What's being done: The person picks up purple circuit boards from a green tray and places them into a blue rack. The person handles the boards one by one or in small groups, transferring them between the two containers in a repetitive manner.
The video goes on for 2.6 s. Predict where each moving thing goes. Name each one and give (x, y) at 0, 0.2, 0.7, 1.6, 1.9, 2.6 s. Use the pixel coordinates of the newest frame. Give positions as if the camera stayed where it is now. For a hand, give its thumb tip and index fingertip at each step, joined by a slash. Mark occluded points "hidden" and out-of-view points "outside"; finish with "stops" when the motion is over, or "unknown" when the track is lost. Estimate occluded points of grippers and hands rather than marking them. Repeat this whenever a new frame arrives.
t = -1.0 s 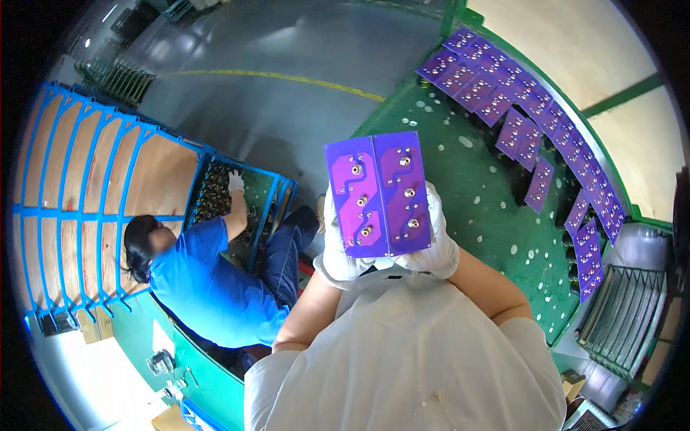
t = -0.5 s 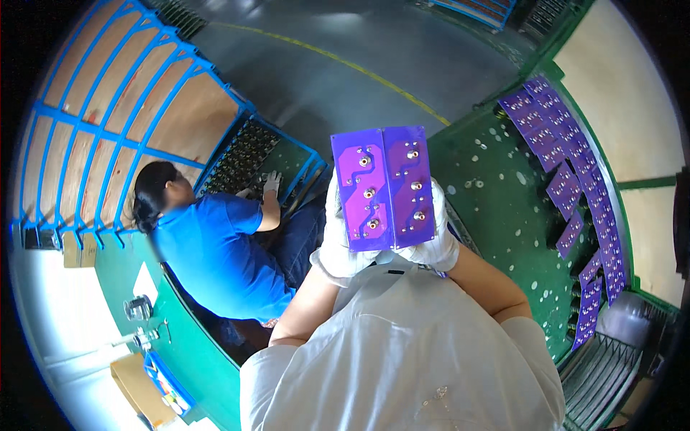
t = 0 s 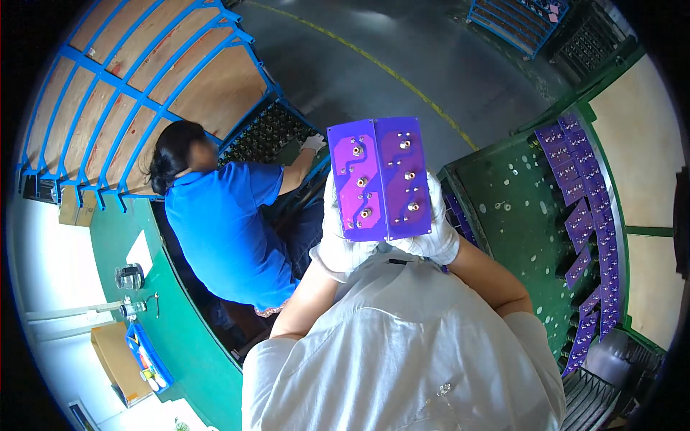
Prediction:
pair of purple circuit boards: (381, 179) (372, 172) (377, 160) (376, 158) (381, 161) (328, 178)
left hand: (341, 200)/(357, 157) (329, 188)/(356, 152) (388, 195)/(348, 143) (370, 188)/(350, 143) (385, 192)/(350, 147) (334, 201)/(318, 188)
right hand: (389, 226)/(402, 165) (388, 224)/(395, 155) (413, 170)/(393, 150) (390, 206)/(401, 150) (396, 211)/(404, 155) (347, 203)/(337, 170)

